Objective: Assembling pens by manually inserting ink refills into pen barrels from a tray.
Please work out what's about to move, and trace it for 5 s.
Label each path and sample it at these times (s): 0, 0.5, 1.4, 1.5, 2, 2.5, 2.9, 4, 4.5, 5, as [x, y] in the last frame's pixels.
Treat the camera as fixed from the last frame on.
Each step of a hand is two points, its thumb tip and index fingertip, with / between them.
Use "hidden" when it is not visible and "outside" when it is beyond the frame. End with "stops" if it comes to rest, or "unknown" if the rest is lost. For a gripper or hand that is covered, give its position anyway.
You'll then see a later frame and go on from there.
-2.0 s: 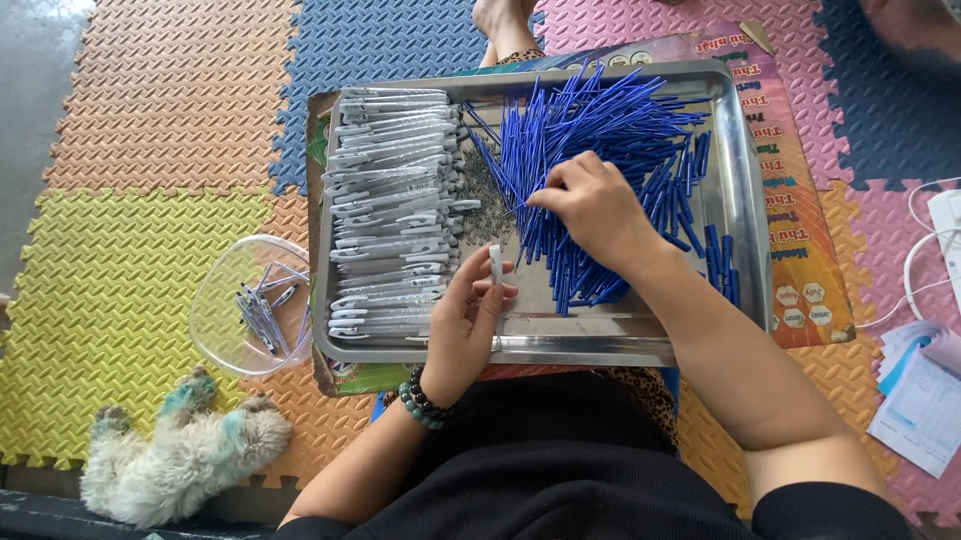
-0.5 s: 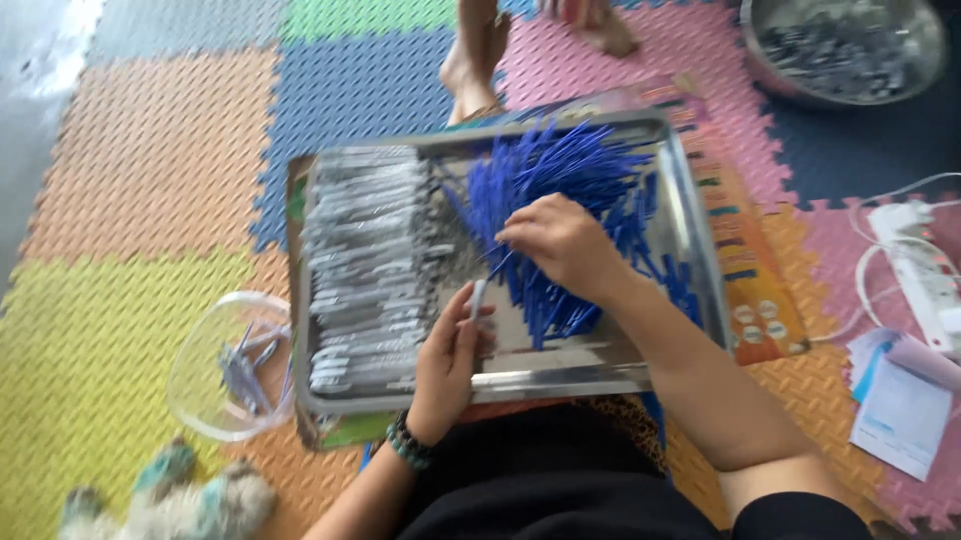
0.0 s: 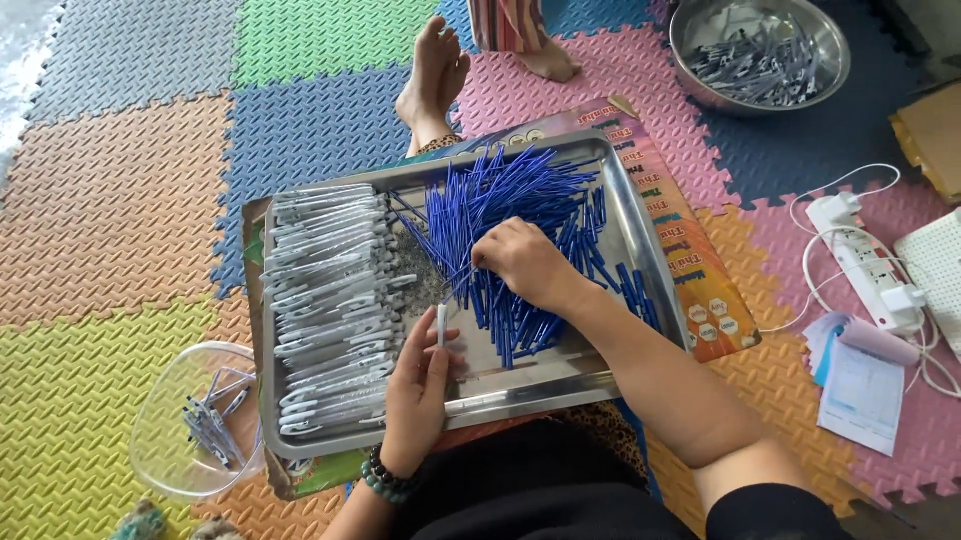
thin blue ink refill: [461, 282] [475, 248] [475, 256] [478, 253] [483, 253] [464, 287] hidden hidden hidden hidden
short blue pen tube: hidden hidden hidden hidden hidden hidden [471, 274] [453, 291] [456, 295] [459, 302]
left hand: [446, 357]/[434, 311] [454, 361]/[447, 316] stops
right hand: [481, 265]/[478, 262] [495, 232]/[494, 226] [501, 222]/[497, 216] [502, 222]/[498, 207] [501, 227]/[514, 208] [484, 257]/[471, 239] [486, 239]/[487, 224] [461, 292]/[452, 252] [462, 286]/[454, 260] [460, 289]/[464, 280]

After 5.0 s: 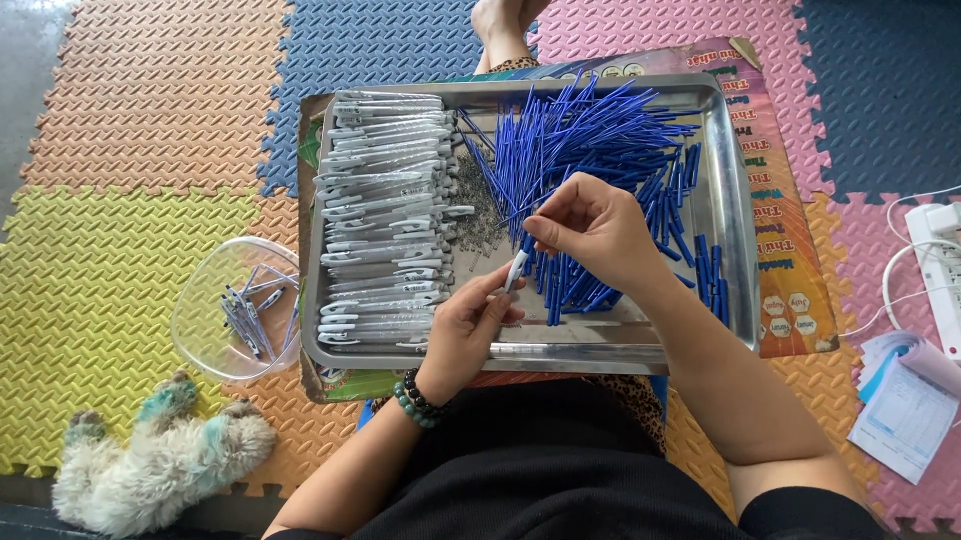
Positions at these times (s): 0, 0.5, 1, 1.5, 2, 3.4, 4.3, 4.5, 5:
white pen barrel: [514, 274] [512, 273] [511, 269] [513, 269] [512, 269] [180, 267] hidden hidden hidden
left hand: [507, 296]/[513, 259] [504, 296]/[513, 258] [501, 293]/[508, 256] [501, 293]/[508, 263] [503, 294]/[508, 267] [182, 289]/[177, 273] [373, 262]/[381, 239] [366, 266]/[382, 241] [388, 260]/[393, 234]
right hand: [533, 225]/[538, 216] [542, 220]/[533, 215] [532, 235]/[526, 234] [530, 240]/[528, 243] [524, 236]/[531, 247] [519, 331]/[522, 323] [825, 82]/[857, 62] [825, 81]/[861, 59] [820, 82]/[885, 65]

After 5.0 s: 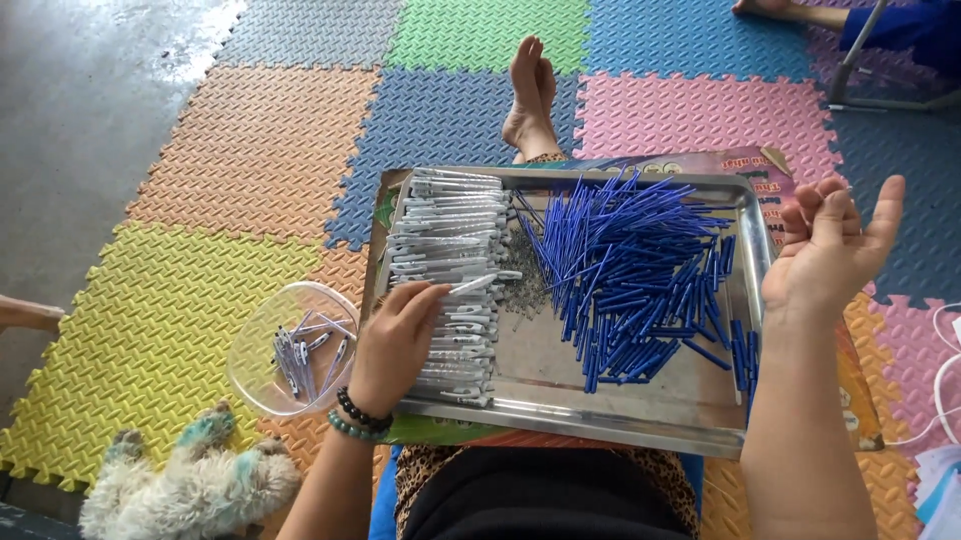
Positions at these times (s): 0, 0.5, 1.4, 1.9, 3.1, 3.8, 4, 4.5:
white pen barrel: [466, 287] [474, 314] [552, 350] [556, 353] [551, 331] [567, 340] [560, 338] [556, 332]
thin blue ink refill: hidden hidden hidden hidden [581, 266] [581, 309] hidden hidden
left hand: [438, 310]/[446, 287] [496, 320]/[484, 290] [565, 363]/[567, 334] [562, 373]/[568, 342] [554, 359]/[552, 321] [559, 366]/[563, 329] [554, 362]/[557, 324] [547, 356]/[550, 324]
right hand: [839, 192]/[900, 183] [583, 303]/[561, 296] [560, 334]/[559, 321] [569, 344]/[567, 334] [610, 250]/[610, 243] [587, 297]/[582, 281] [614, 292]/[615, 287] [614, 291]/[613, 286]

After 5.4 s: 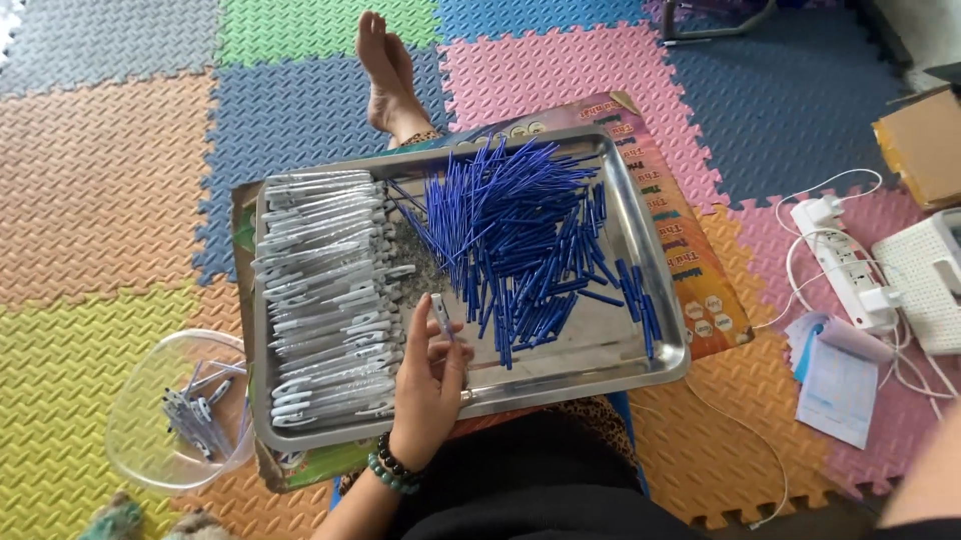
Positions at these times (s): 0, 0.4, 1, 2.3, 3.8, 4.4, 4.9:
left hand: [460, 349]/[426, 298] [460, 349]/[448, 310] [451, 346]/[449, 312] [451, 349]/[450, 318] stops

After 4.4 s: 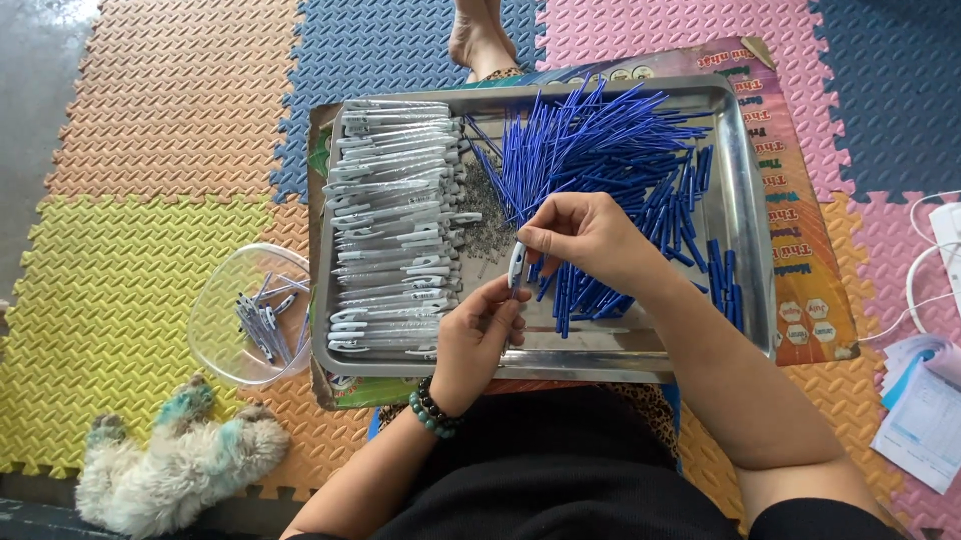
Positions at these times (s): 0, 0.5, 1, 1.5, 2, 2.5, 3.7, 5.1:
white pen barrel: [517, 272] [515, 279] [517, 280] [519, 281] [515, 276] [219, 263] hidden hidden
white pen barrel: hidden hidden hidden hidden hidden hidden [412, 223] [512, 299]
left hand: [512, 302]/[515, 274] [513, 303]/[516, 278] [512, 304]/[515, 279] [519, 308]/[518, 281] [514, 303]/[514, 277] [231, 297]/[210, 274] [424, 246]/[435, 234] [518, 309]/[514, 281]
right hand: [525, 236]/[525, 240] [524, 234]/[519, 237] [523, 236]/[519, 238] [525, 239]/[532, 243] [516, 231]/[532, 238] [516, 323]/[531, 305] [517, 247]/[504, 239] [515, 300]/[520, 290]

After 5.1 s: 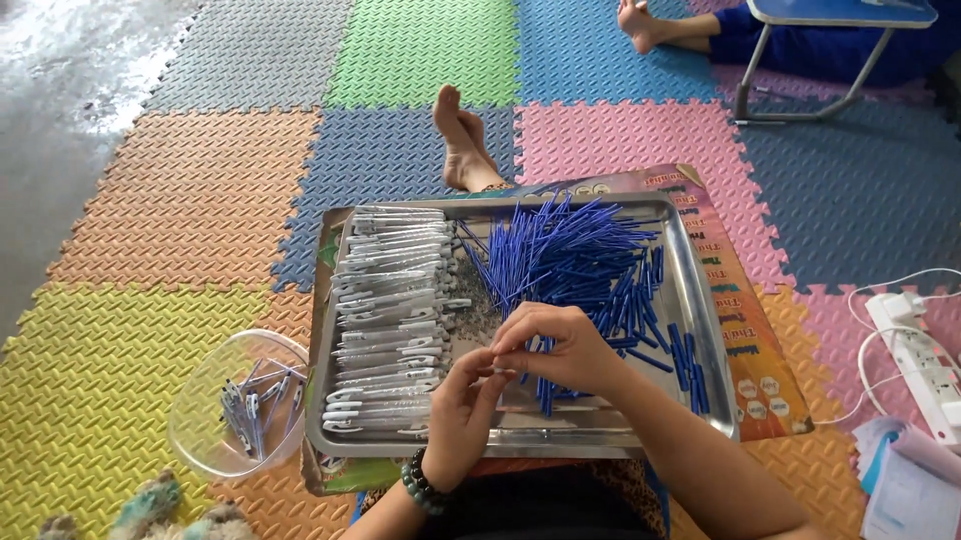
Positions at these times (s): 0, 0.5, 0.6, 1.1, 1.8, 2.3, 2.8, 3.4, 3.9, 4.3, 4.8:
thin blue ink refill: hidden hidden hidden hidden hidden hidden hidden [525, 281] [512, 305] [518, 306] [522, 303]
left hand: [503, 381]/[499, 354] [508, 389]/[509, 363] [507, 389]/[510, 362] [502, 390]/[505, 360] [505, 390]/[506, 359] [506, 392]/[506, 362] [506, 390]/[506, 358] [494, 379]/[488, 335] [487, 375]/[482, 334] [498, 383]/[495, 336] [506, 388]/[507, 347]
right hand: [500, 369]/[504, 359] [507, 369]/[501, 358] [508, 371]/[506, 362] [559, 296]/[567, 289] [560, 325]/[558, 307] [562, 279]/[558, 273] [576, 249]/[575, 239] [550, 268]/[540, 262] [547, 271]/[529, 278] [545, 278]/[535, 277] [536, 284]/[543, 246]

